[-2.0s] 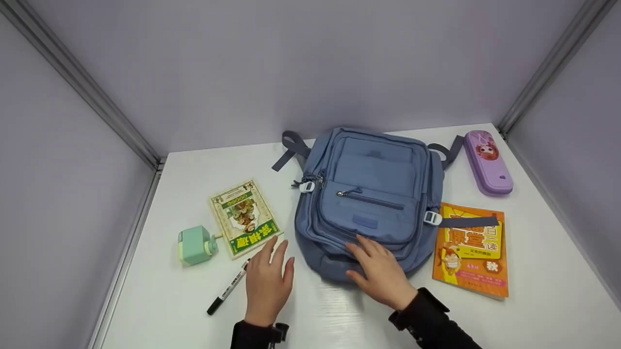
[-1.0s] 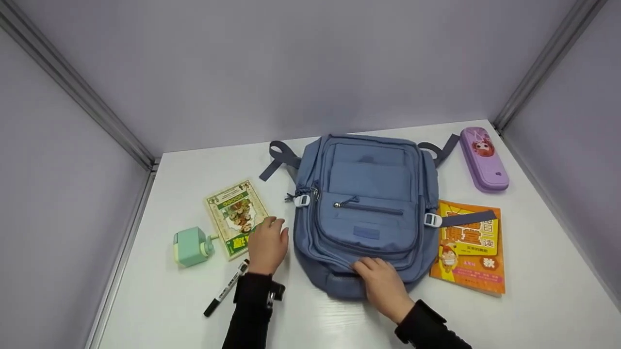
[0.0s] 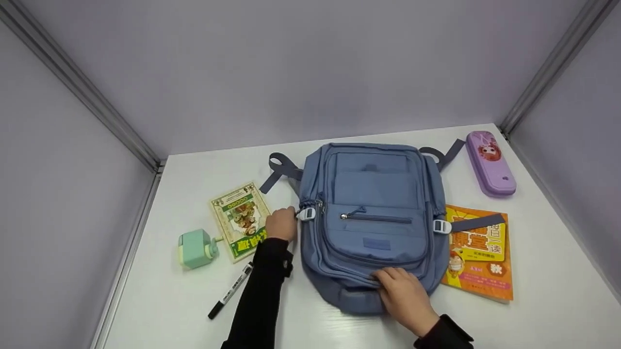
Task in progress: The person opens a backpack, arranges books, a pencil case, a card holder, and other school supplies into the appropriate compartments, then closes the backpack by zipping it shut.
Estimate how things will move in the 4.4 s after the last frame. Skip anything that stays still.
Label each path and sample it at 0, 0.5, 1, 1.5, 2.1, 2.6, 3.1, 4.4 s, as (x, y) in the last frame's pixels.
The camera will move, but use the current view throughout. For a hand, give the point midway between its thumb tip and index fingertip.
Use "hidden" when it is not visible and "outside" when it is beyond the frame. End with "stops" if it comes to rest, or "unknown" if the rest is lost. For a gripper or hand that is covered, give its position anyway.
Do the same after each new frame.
blue backpack: (375, 225) (373, 226) (359, 220) stops
left hand: (294, 215) (292, 223) (280, 226) (285, 226) (285, 243) (307, 285) (369, 297) (345, 285)
right hand: (375, 278) (378, 277) (374, 267) (375, 266) (375, 265) (376, 261) (375, 261) (360, 294)

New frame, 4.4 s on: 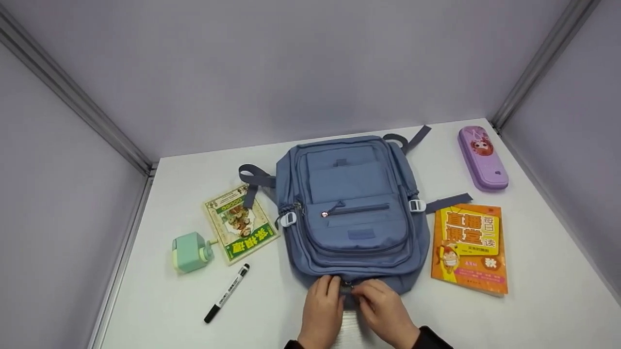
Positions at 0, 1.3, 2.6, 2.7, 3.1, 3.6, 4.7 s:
blue backpack: (351, 215) (345, 225) stops
left hand: (341, 284) (313, 287) (350, 286) (350, 285) (347, 284) (348, 294) (326, 236)
right hand: (355, 292) (433, 243) (429, 204) (428, 202) (418, 210) (383, 269) (394, 196)

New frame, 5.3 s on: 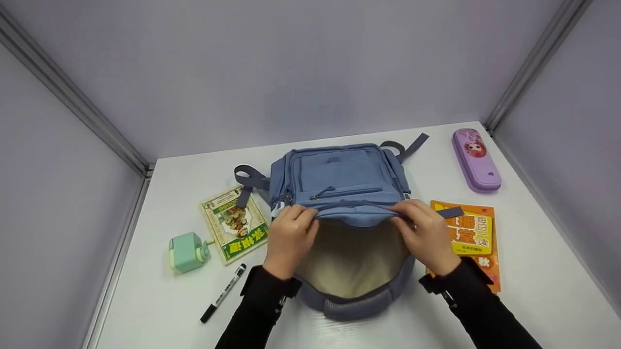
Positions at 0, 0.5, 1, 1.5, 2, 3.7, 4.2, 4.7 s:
orange book: (464, 245) (464, 245) (460, 246) (468, 245) (454, 297) hidden hidden hidden
left hand: (316, 212) (317, 207) (318, 206) (318, 202) (319, 194) (320, 203) (319, 220) (244, 221)

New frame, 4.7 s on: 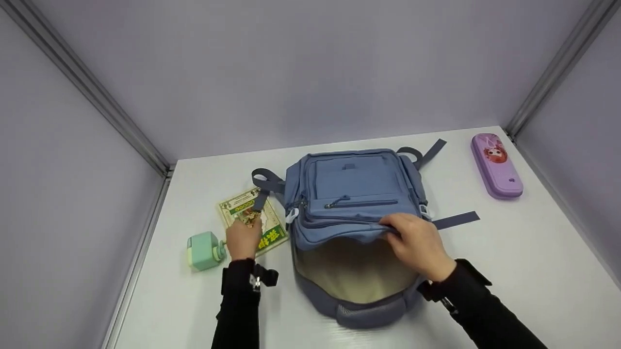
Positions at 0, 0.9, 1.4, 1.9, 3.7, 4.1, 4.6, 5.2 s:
green and cream storybook: (253, 223) (254, 221) (243, 262) (309, 314) hidden hidden hidden hidden
left hand: (261, 222) (247, 235) (219, 261) (278, 311) (380, 285) (354, 268) (353, 281) (354, 289)
right hand: (385, 227) (387, 223) (387, 213) (388, 205) (382, 227) (380, 264) (436, 223) (431, 223)

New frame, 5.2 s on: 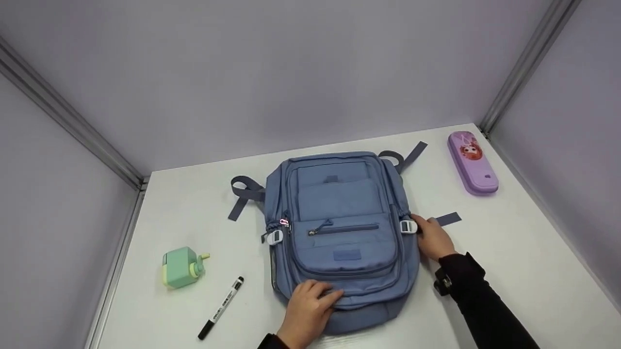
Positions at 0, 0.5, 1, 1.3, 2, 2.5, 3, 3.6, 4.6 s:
left hand: (340, 296) (343, 309) (342, 305) (342, 301) (341, 292) (341, 294) (412, 308) (430, 298) (411, 318)
right hand: (413, 223) (414, 231) (423, 255) (424, 270) (413, 289) (408, 291) (417, 261) (410, 250) (412, 249)

